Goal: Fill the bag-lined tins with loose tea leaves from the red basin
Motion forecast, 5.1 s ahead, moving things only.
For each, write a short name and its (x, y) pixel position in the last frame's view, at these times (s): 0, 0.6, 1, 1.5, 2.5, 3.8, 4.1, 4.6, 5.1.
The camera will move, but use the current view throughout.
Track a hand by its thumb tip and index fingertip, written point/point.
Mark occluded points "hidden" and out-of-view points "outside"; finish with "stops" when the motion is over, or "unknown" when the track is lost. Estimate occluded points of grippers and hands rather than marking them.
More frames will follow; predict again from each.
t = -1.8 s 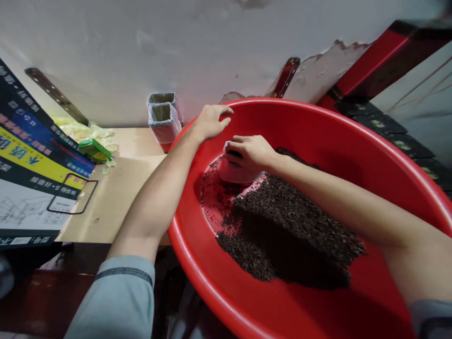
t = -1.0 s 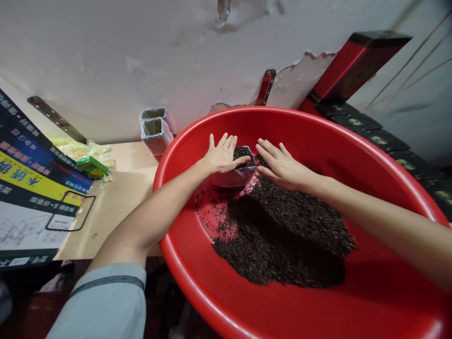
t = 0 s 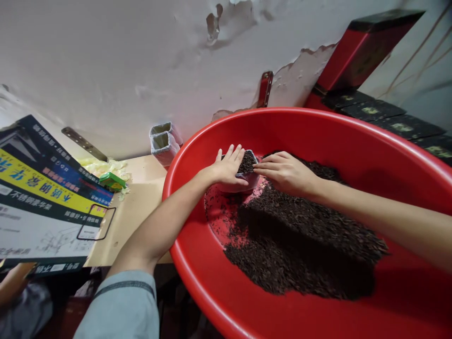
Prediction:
clear plastic liner bag: (239, 174) (239, 174) (239, 174) (239, 174) (239, 174) (245, 162) (237, 163) (234, 160) (238, 173)
left hand: (248, 184)/(244, 149) (252, 168)/(249, 150) (251, 167)/(250, 151) (214, 144)/(221, 161) (191, 129)/(193, 107) (234, 163)/(245, 164) (221, 159)/(229, 139) (246, 188)/(236, 154) (235, 178)/(245, 164)
right hand: (264, 173)/(250, 173) (264, 171)/(249, 166) (264, 175)/(248, 173) (263, 154)/(251, 166) (286, 106)/(284, 83) (227, 164)/(224, 159) (228, 164)/(226, 161) (233, 162)/(240, 159) (238, 169)/(228, 155)

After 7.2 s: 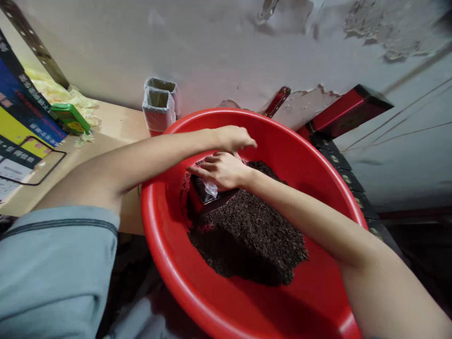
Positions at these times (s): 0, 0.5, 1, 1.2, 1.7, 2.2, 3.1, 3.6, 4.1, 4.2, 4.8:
red rectangular tea tin: (210, 196) (210, 196) (206, 185) (204, 181) (204, 181) (204, 181) (204, 181) (204, 181) (216, 174) (217, 176) (226, 179)
clear plastic liner bag: (210, 189) (217, 165) (218, 160) (218, 158) (212, 166) (212, 165) (211, 165) hidden hidden hidden hidden
black tin lid: hidden (137, 194) (137, 194) (137, 194) (137, 194) (137, 194) (97, 130) (219, 160) (227, 165) (230, 166) (239, 168)
left hand: (235, 154)/(253, 155) (216, 176)/(214, 157) (214, 191)/(213, 155) (221, 180)/(212, 157) (217, 167)/(210, 148) (178, 135)/(185, 118) (116, 140)/(117, 132) (216, 153)/(211, 130) (216, 151)/(212, 138) (221, 155)/(217, 139) (225, 158)/(225, 146)
right hand: (200, 176)/(185, 169) (224, 163)/(224, 159) (214, 153)/(216, 149) (213, 150)/(219, 156) (219, 155)/(218, 157) (225, 175)/(217, 165) (227, 172)/(217, 165) (230, 168)/(213, 164) (228, 158)/(229, 153) (229, 157)/(228, 152) (233, 161)/(229, 155)

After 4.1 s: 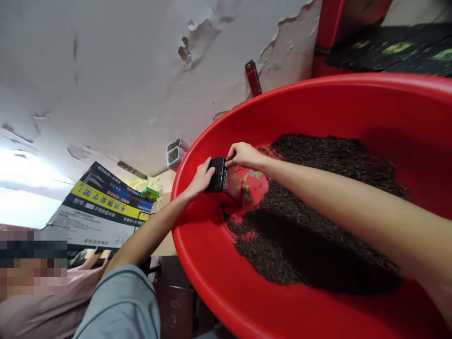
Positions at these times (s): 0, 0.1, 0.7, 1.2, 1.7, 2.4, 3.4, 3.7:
left hand: (214, 167)/(211, 158) (219, 167)/(213, 156) (222, 168)/(221, 158) (224, 169)/(221, 155) (224, 167)/(223, 155) (227, 166)/(224, 153) (221, 149)/(206, 137) (227, 157)/(223, 146)
right hand: (226, 166)/(225, 161) (226, 165)/(225, 160) (230, 165)/(224, 164) (229, 161)/(224, 162) (232, 166)/(230, 166) (237, 166)/(235, 165) (240, 155)/(233, 152) (240, 151)/(237, 144)

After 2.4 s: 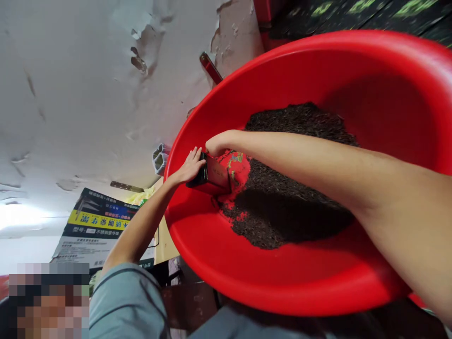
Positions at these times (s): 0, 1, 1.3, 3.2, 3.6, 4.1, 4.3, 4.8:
red rectangular tea tin: (213, 176) (209, 178) (209, 178) (12, 48) outside outside outside outside
black tin lid: (198, 170) (195, 173) (197, 174) outside outside outside outside outside
left hand: (204, 160)/(201, 149) (193, 147)/(178, 140) (203, 153)/(197, 143) outside (159, 152)/(150, 139) (181, 149)/(181, 139) stops
right hand: (213, 158)/(213, 158) (211, 148)/(206, 147) (211, 143)/(208, 138) (136, 100)/outside outside (268, 8)/outside unknown

